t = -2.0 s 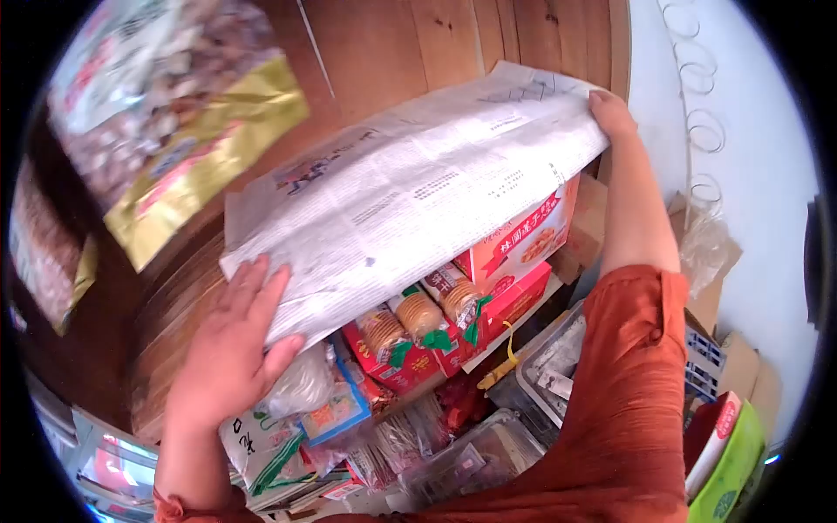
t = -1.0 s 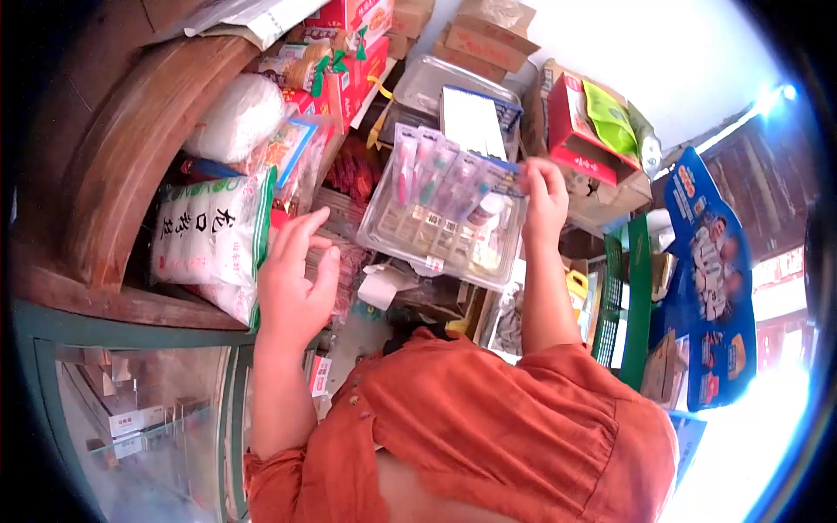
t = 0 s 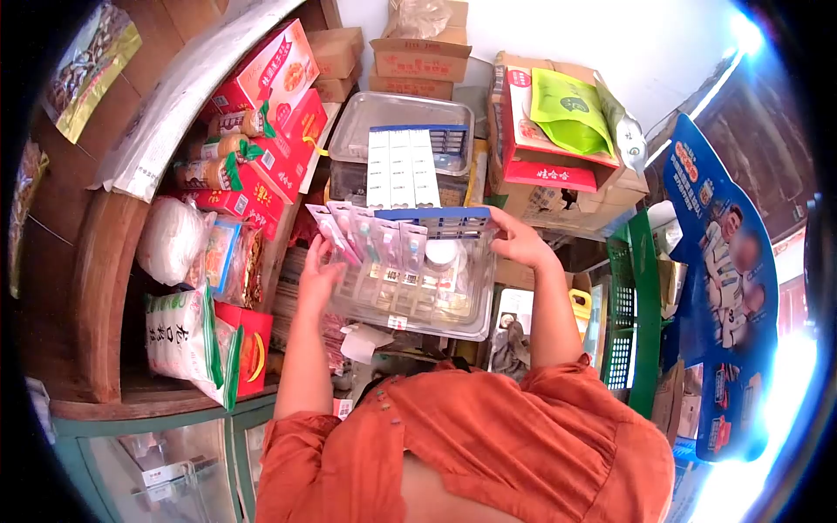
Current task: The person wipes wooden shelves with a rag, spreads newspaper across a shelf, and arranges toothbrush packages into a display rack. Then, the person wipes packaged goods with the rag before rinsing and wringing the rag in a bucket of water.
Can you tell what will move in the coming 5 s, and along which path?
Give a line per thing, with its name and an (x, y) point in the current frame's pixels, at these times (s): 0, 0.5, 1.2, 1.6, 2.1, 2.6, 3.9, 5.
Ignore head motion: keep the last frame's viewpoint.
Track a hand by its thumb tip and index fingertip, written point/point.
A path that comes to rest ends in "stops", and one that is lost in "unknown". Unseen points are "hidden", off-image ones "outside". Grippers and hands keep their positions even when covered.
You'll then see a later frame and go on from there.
blue toothbrush display rack: (416, 177) (413, 129) (424, 104) (416, 101) (416, 101) (416, 101) (412, 76) (303, 175)
packaged green RunYa toothbrush: hidden hidden (391, 153) (391, 153) (381, 138) (279, 225) (252, 296) (204, 216)
left hand: (335, 265)/(316, 235) (335, 265)/(327, 238) (304, 351)/(300, 327) (304, 356)/(303, 334) (313, 356)/(313, 334) (313, 268)/(305, 224) (249, 303)/(257, 293) (222, 235)/(227, 218)
right hand: (492, 235)/(483, 208) (477, 142)/(470, 145) (481, 112)/(508, 105) (464, 122)/(485, 116) (416, 152)/(415, 139) (338, 237)/(332, 220) (421, 140)/(439, 113) (358, 268)/(363, 204)

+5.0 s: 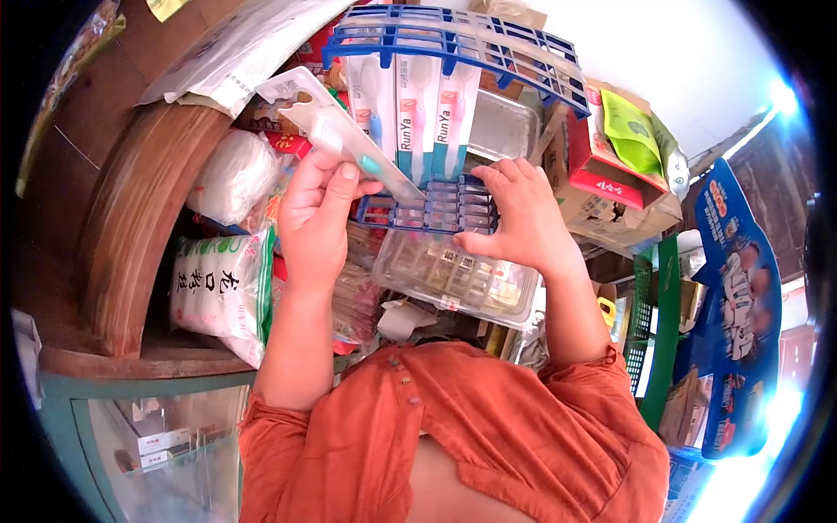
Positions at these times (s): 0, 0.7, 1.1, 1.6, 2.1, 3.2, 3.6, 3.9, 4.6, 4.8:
blue toothbrush display rack: (442, 131) (420, 152) (412, 163) (414, 167) (411, 220) (454, 278) (452, 281) stops
packaged green RunYa toothbrush: (343, 137) (350, 155) (380, 172) (375, 172) (375, 172) (435, 280) (435, 285) (429, 290) (418, 289) (418, 289)
left hand: (350, 165)/(359, 150) (348, 190)/(355, 176) (369, 198)/(376, 184) (327, 152)/(312, 83) (361, 166)/(355, 127) (405, 216)/(402, 194) (401, 214)/(396, 195) (394, 215)/(390, 199) (381, 229)/(386, 214) (373, 224)/(379, 207)
right hand: (471, 233)/(484, 174) (456, 253)/(465, 188) (452, 265)/(461, 204) (458, 268)/(464, 206) (477, 319)/(467, 253) (445, 239)/(443, 253) (443, 238)/(441, 257) (435, 242)/(430, 259) (518, 240)/(507, 243) (545, 315)/(530, 274)

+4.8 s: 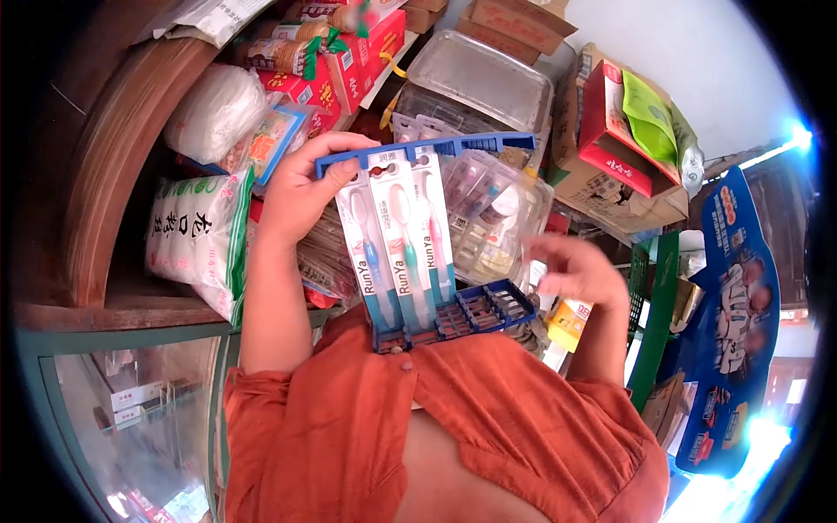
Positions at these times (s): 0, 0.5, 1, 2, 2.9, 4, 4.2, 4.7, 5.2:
blue toothbrush display rack: (437, 242) (472, 205) outside outside hidden hidden hidden outside outside
white rack of colorful toothbrushes: (464, 203) (464, 203) (464, 203) (464, 203) (464, 203) (442, 182) (443, 168) (477, 68) outside
left hand: (359, 164)/(368, 148) (394, 148)/(396, 87) (342, 187)/(312, 88) (324, 238)/(333, 218) (369, 232)/(369, 213) (374, 203)/(377, 189) (374, 195)/(378, 177) (382, 115)/(381, 93) (365, 149)/(357, 108)
right hand: (540, 289)/(528, 243) (528, 286)/(514, 246) (575, 92)/(574, 77) outside (529, 232)/(530, 215) (480, 243)/(496, 227) (493, 239)/(505, 209) (560, 171)/(567, 137) (588, 28)/(587, 15)

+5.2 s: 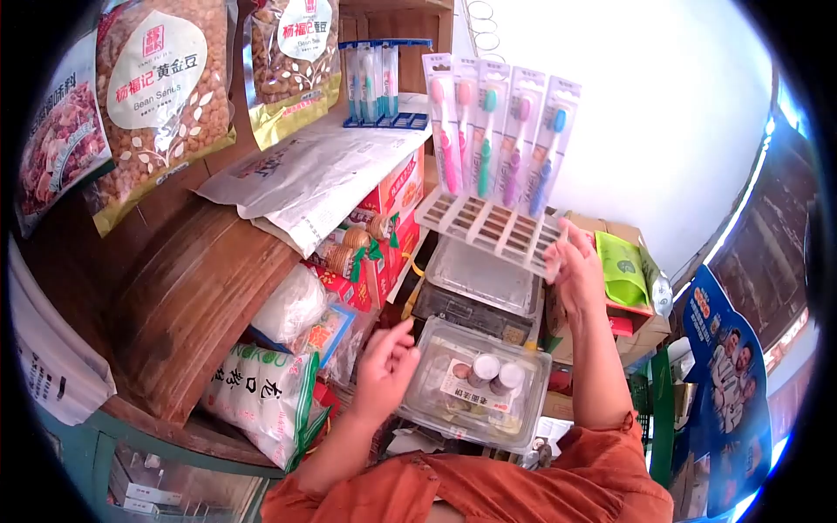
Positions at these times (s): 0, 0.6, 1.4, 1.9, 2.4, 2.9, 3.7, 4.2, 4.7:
white rack of colorful toothbrushes: (494, 177) (387, 101) (340, 97) stops
lime green tea pouch: (623, 271) (623, 271) (623, 271) (623, 271) (607, 278) (533, 337) (451, 400) (505, 489) (451, 453)
gray-brown rag: (539, 451) (539, 451) (539, 451) (539, 451) (539, 451) (539, 451) (495, 432) (535, 457) (572, 479)
left hand: (415, 353)/(409, 323) (393, 426)/(396, 410) (402, 435)/(413, 421) (400, 429)/(409, 417) (528, 371)/(532, 363) (516, 358)/(522, 349) (430, 461)/(437, 430) outside/(428, 493) (394, 499)/(407, 468)
right hand: (561, 240)/(560, 221) (440, 133)/(440, 126) (423, 142)/(427, 145) (625, 343)/(622, 342) (637, 307)/(638, 305) (581, 450)/(585, 445) (494, 481)/(499, 453) (502, 419)/(505, 404) (548, 473)/(556, 462)

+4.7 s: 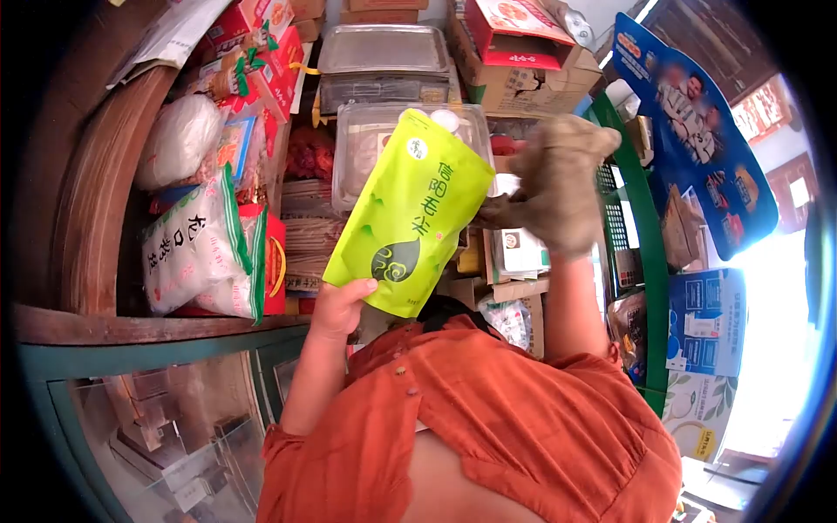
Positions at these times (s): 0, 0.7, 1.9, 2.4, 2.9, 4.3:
lime green tea pouch: (411, 216) (430, 267) (387, 262) (390, 203) (415, 188) (501, 112)
gray-brown rag: (556, 180) (461, 182) (515, 203) (469, 185) (504, 180) (459, 118)
left hand: (371, 285)/(368, 242) (384, 319)/(386, 271) (329, 226)/(353, 208) (333, 191)/(353, 177) (371, 167)/(389, 158) (445, 90)/(472, 88)
right hand: (525, 181)/(527, 160) (457, 165)/(455, 165) (576, 161)/(549, 151) (485, 191)/(483, 152) (516, 180)/(516, 154) (479, 148)/(476, 121)

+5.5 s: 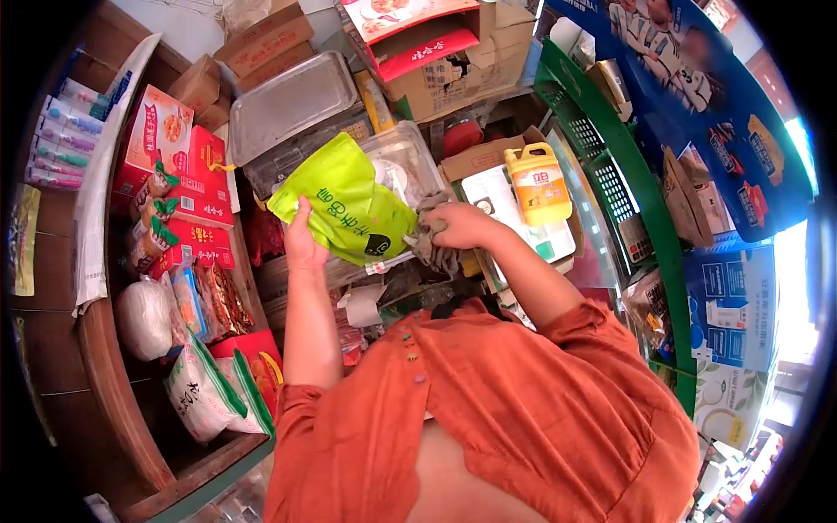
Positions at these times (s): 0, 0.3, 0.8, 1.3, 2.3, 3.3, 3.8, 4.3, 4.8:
lime green tea pouch: (343, 203) (335, 205) (329, 206) (326, 210) (282, 207) (340, 199) (266, 246) (292, 252) (401, 271)
gray-brown rag: (435, 235) (400, 199) (407, 295) (378, 296) (431, 239) (469, 304) (396, 248) (424, 262) (507, 236)
left hand: (304, 197)/(313, 183) (302, 200)/(314, 184) (273, 216)/(282, 196) (268, 224)/(278, 198) (218, 244)/(233, 199) (224, 234)/(255, 181) (256, 323)/(280, 228) (254, 289)/(305, 226) (357, 270)/(408, 256)
right hand: (439, 240)/(430, 221) (415, 206)/(396, 166) (419, 292)/(394, 279) (394, 293)/(371, 269) (449, 248)/(432, 196) (466, 270)/(428, 241) (423, 301)/(382, 266) (449, 308)/(423, 268) (536, 215)/(511, 180)

